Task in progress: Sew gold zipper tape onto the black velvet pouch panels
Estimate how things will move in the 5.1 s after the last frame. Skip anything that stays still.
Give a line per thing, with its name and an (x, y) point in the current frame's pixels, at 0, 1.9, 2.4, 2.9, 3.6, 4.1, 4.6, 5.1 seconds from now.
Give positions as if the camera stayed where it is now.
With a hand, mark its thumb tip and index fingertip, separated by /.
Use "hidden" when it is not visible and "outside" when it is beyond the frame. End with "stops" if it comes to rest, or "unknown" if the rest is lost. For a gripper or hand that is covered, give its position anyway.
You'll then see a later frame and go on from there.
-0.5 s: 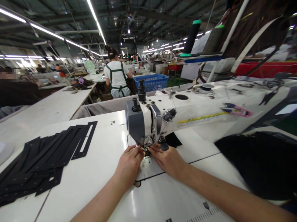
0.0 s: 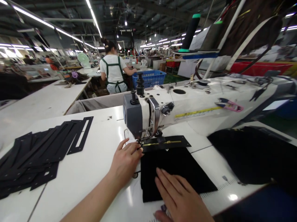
black velvet panel with gold zipper and slotted trim: (169, 162) (169, 165) (164, 154) (167, 153) (172, 152) (173, 152) (173, 153) (171, 150)
left hand: (143, 153)/(145, 152) (149, 192)/(153, 194) (185, 181)/(195, 170) (161, 168)/(164, 162) (142, 148)/(143, 149) (142, 153)/(144, 152) (144, 151)/(145, 149) (145, 149)/(144, 149)

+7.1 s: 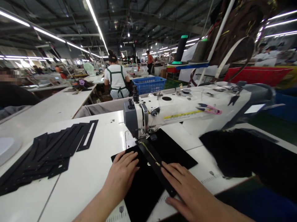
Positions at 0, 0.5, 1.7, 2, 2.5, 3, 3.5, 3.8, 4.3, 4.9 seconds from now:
black velvet panel with gold zipper and slotted trim: (153, 166) (159, 171) (166, 166) (165, 168) (165, 169) (167, 167) (168, 165) (162, 163) stops
left hand: (137, 166)/(142, 163) (145, 155)/(150, 151) (143, 166)/(147, 167) (140, 161)/(146, 158) (141, 160)/(146, 154) (142, 159)/(145, 156) (142, 158)/(146, 157) (140, 155)/(142, 148) (142, 153)/(145, 150) (141, 153)/(144, 151)
right hand: (168, 198)/(160, 174) (166, 144)/(174, 156) (165, 142)/(164, 145) (166, 139)/(162, 138) (167, 133)/(165, 135) (159, 136)/(162, 134) (162, 136)/(162, 135) (149, 154)/(145, 146) stops

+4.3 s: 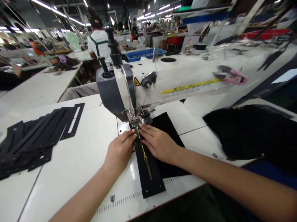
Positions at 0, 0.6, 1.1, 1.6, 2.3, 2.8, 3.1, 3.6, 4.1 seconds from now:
black velvet panel with gold zipper and slotted trim: (159, 151) (159, 149) (158, 148) (158, 146) (158, 138) (157, 139) (156, 136) (157, 133) (154, 127)
left hand: (133, 140)/(137, 136) (133, 139)/(137, 136) (131, 140)/(137, 134) (132, 144)/(139, 139) (134, 154)/(140, 148) (135, 163)/(143, 156) (136, 159)/(143, 155) (136, 153)/(141, 149) (134, 140)/(138, 138)
right hand: (142, 140)/(138, 130) (142, 140)/(138, 130) (144, 150)/(142, 147) (143, 151)/(138, 138) (144, 168)/(140, 153) (146, 168)/(141, 164) (142, 149)/(137, 141) (141, 142)/(137, 131) (138, 131)/(136, 130)

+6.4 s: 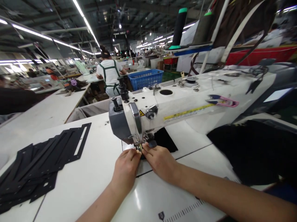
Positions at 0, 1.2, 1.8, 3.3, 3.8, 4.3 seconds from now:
black velvet panel with gold zipper and slotted trim: (159, 141) (156, 140) (155, 140) (161, 164) (167, 158) (168, 163)
left hand: (140, 157)/(143, 154) (138, 155)/(140, 153) (137, 153)/(139, 153) (127, 165)/(129, 181) (174, 183)/(184, 176) (142, 169)/(145, 163)
right hand: (147, 155)/(141, 150) (145, 150)/(142, 151) (144, 149)/(142, 152) unknown

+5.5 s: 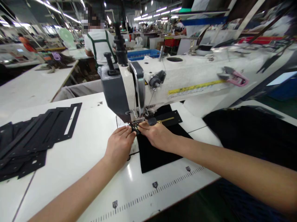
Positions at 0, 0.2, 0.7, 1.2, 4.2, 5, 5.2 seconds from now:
black velvet panel with gold zipper: hidden hidden hidden hidden (157, 191) outside outside
black slotted trim strip: (70, 121) (70, 121) (70, 121) (70, 121) (81, 166) (70, 187) (70, 187)
left hand: (134, 137)/(137, 135) (134, 134)/(136, 133) (133, 131)/(134, 132) (131, 134)/(134, 133) (105, 207)/(107, 185) (129, 192)/(130, 199) (137, 190)/(134, 195)
right hand: (145, 132)/(138, 131) (145, 130)/(138, 129) (143, 129)/(137, 130) (141, 130)/(137, 127) outside (149, 178)/(152, 176) (168, 175)/(169, 173)

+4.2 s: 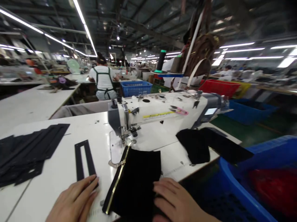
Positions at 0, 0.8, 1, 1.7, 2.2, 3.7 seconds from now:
black velvet panel with gold zipper: (135, 182) (137, 208) (136, 209) (149, 177) (150, 172) (147, 166)
left hand: (96, 200)/(99, 184) (116, 183)/(116, 188) (122, 172)/(120, 176) (117, 186)/(123, 176) (140, 185)/(132, 160) (144, 200)/(131, 152)
right hand: (152, 214)/(154, 203) (131, 173)/(133, 172) (141, 165)/(143, 165) outside (150, 145)/(154, 144) (148, 184)/(145, 160)

